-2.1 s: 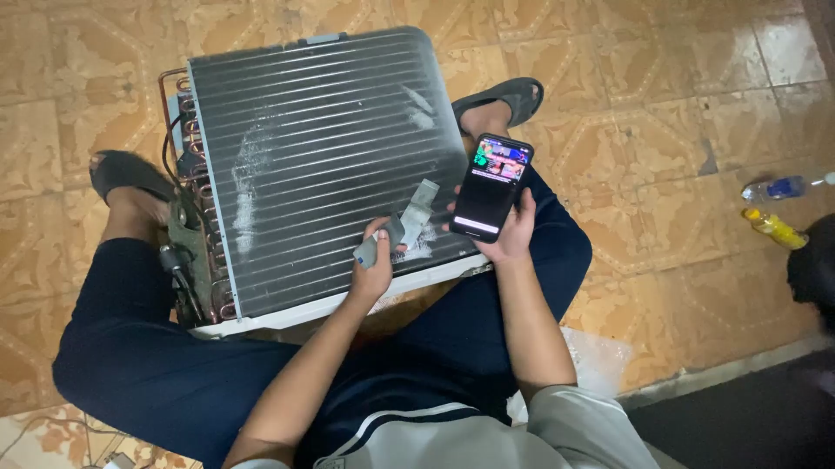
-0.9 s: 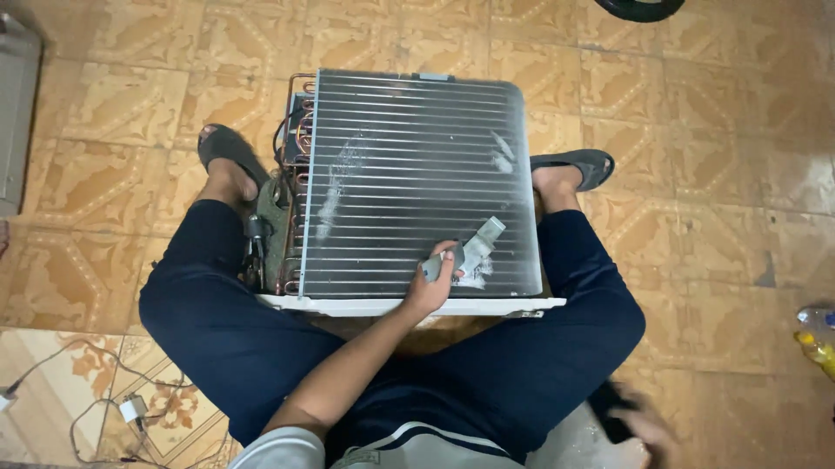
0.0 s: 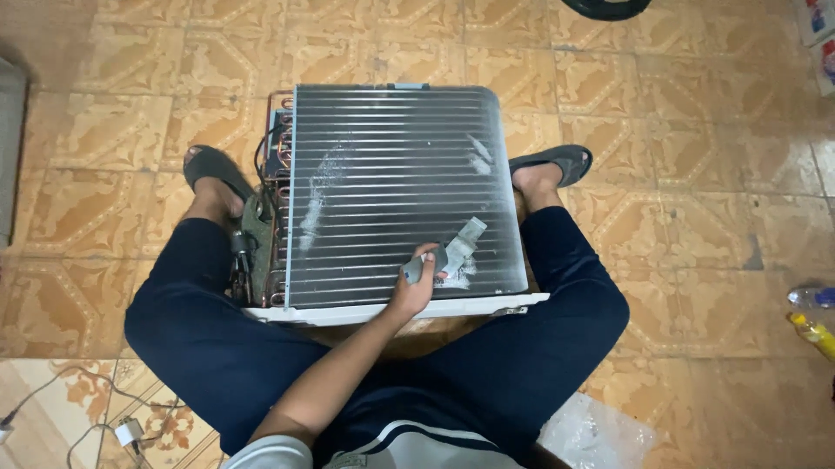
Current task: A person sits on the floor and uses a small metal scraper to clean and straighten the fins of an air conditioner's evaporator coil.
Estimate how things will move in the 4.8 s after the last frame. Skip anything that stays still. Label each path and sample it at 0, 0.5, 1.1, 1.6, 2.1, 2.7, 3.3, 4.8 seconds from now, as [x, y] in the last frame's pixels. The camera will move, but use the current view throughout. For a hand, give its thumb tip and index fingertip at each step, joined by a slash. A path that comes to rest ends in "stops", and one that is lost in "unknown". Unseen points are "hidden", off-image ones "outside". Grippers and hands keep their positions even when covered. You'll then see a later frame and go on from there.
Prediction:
gray metal scraper with rounded end: [424, 263] [427, 258] [417, 258] [406, 251] [403, 238] [400, 248] [423, 231] [427, 242]
left hand: [431, 255]/[441, 246] [434, 251]/[445, 242] [417, 249]/[426, 233] [404, 244]/[407, 228] [410, 230]/[421, 215] [413, 247]/[421, 247] [441, 240]/[446, 226] [438, 253]/[446, 241]
right hand: [489, 369]/[497, 361] [577, 354]/[578, 355] [448, 322]/[452, 301] [431, 302]/[437, 307] [476, 245]/[466, 243] [502, 261]/[500, 255] [502, 252]/[503, 244] [481, 262]/[484, 270]

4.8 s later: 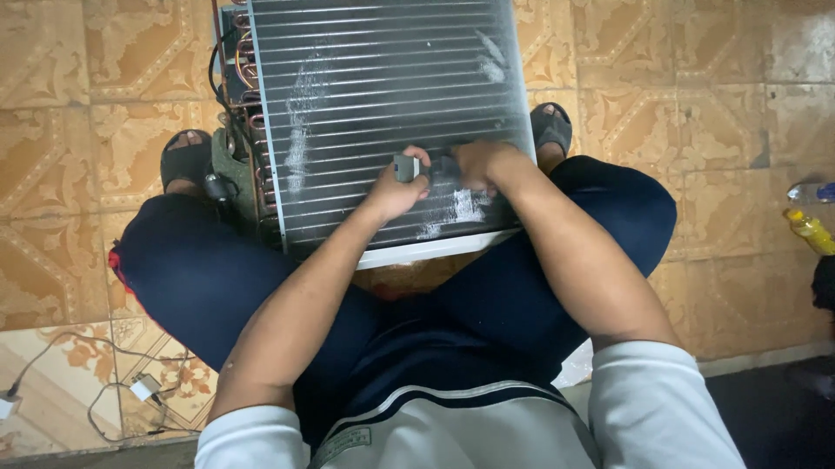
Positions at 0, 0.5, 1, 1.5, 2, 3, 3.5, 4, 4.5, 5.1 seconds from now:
left hand: [423, 180]/[431, 164] [422, 191]/[419, 176] [423, 191]/[421, 172] [429, 192]/[423, 174] [428, 189]/[424, 172] [416, 175]/[414, 158] [420, 188]/[421, 169] [421, 190]/[422, 171] [422, 188]/[422, 170] [417, 183]/[416, 165]
right hand: [474, 186]/[478, 196] [459, 179]/[475, 181] [456, 178]/[469, 190] [458, 178]/[467, 193] [459, 180]/[468, 196] [472, 172]/[472, 180] [460, 181]/[464, 194] [451, 182]/[461, 195] [447, 182]/[456, 195] [464, 181]/[466, 190]

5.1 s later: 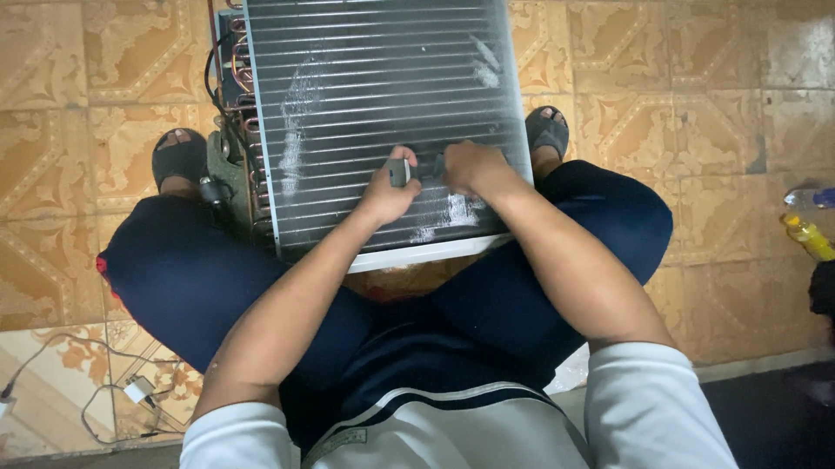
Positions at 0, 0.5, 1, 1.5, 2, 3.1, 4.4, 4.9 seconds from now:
gray metal scraper with rounded end: [401, 172] [411, 180] [408, 181] [409, 183] [411, 186] [401, 176] stops
flat stepped metal scraper: [434, 164] [436, 180] [432, 187] [432, 188] [431, 190] [431, 183] stops
left hand: [417, 185]/[416, 167] [427, 198]/[429, 183] [424, 198]/[425, 185] [425, 201]/[425, 187] [425, 202]/[423, 187] [416, 191]/[418, 176] stops
right hand: [463, 183]/[466, 192] [458, 189]/[463, 200] [452, 195]/[462, 206] [453, 199]/[461, 208] [450, 200]/[461, 209] [452, 192]/[462, 204] stops

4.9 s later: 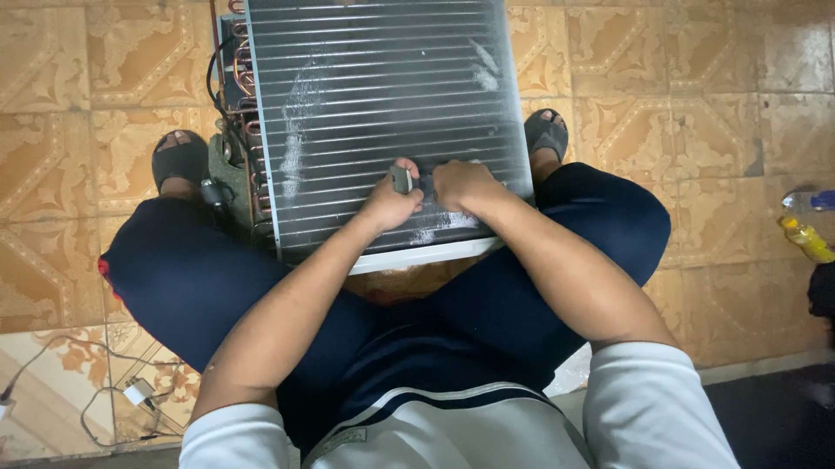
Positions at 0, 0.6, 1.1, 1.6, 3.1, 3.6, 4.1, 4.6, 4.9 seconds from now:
flat stepped metal scraper: [428, 182] [428, 186] [426, 174] [442, 176] hidden hidden hidden [440, 161] [439, 164]
left hand: [418, 195]/[419, 180] [418, 195]/[420, 180] [414, 178]/[413, 162] [417, 192]/[419, 175] [419, 200]/[424, 184] [418, 200]/[424, 182] [417, 199]/[422, 181] [416, 197]/[420, 180] [429, 191]/[424, 177]
right hand: [446, 196]/[458, 207] [449, 198]/[458, 209] [444, 188]/[453, 199] [469, 187]/[471, 191] [481, 163]/[489, 164] [493, 157]/[500, 154] [480, 158]/[482, 156] [461, 171]/[466, 172] [459, 173]/[466, 173]

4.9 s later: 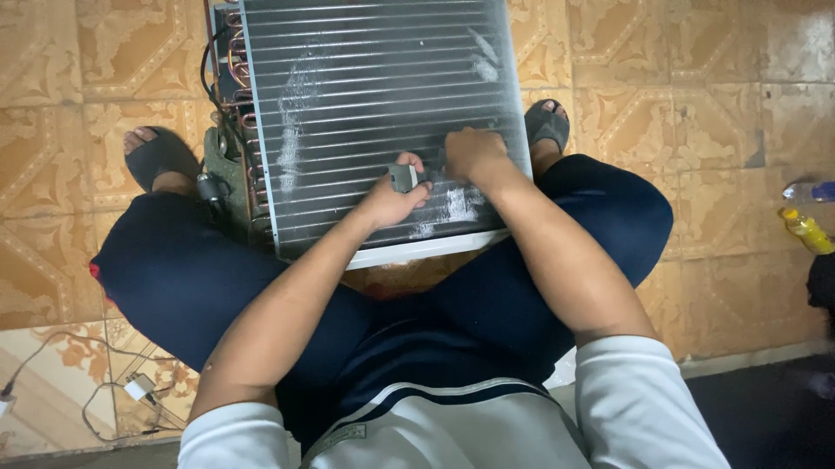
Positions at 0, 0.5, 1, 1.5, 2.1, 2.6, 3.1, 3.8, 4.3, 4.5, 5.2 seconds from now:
gray metal scraper with rounded end: [404, 177] [411, 185] [409, 185] [427, 197] [419, 187] [428, 185] stops
flat stepped metal scraper: [438, 159] [437, 161] [434, 161] [438, 165] [438, 164] [458, 170] [450, 166] stops
left hand: [428, 186]/[423, 172] [432, 190]/[423, 172] [436, 192]/[426, 170] [439, 232]/[436, 169] [417, 202]/[410, 162] [421, 203]/[421, 182] [414, 200]/[412, 184] [414, 196]/[410, 186] [417, 200]/[409, 184] [418, 201]/[410, 187] [419, 201]/[416, 193]
right hand: [458, 168]/[466, 168] [459, 168]/[463, 172] [455, 167]/[463, 171] [454, 165]/[464, 170] [461, 167]/[465, 173] [483, 177]/[487, 183] [475, 180]/[479, 185] [468, 166]/[473, 172] [463, 174]/[474, 187] stops

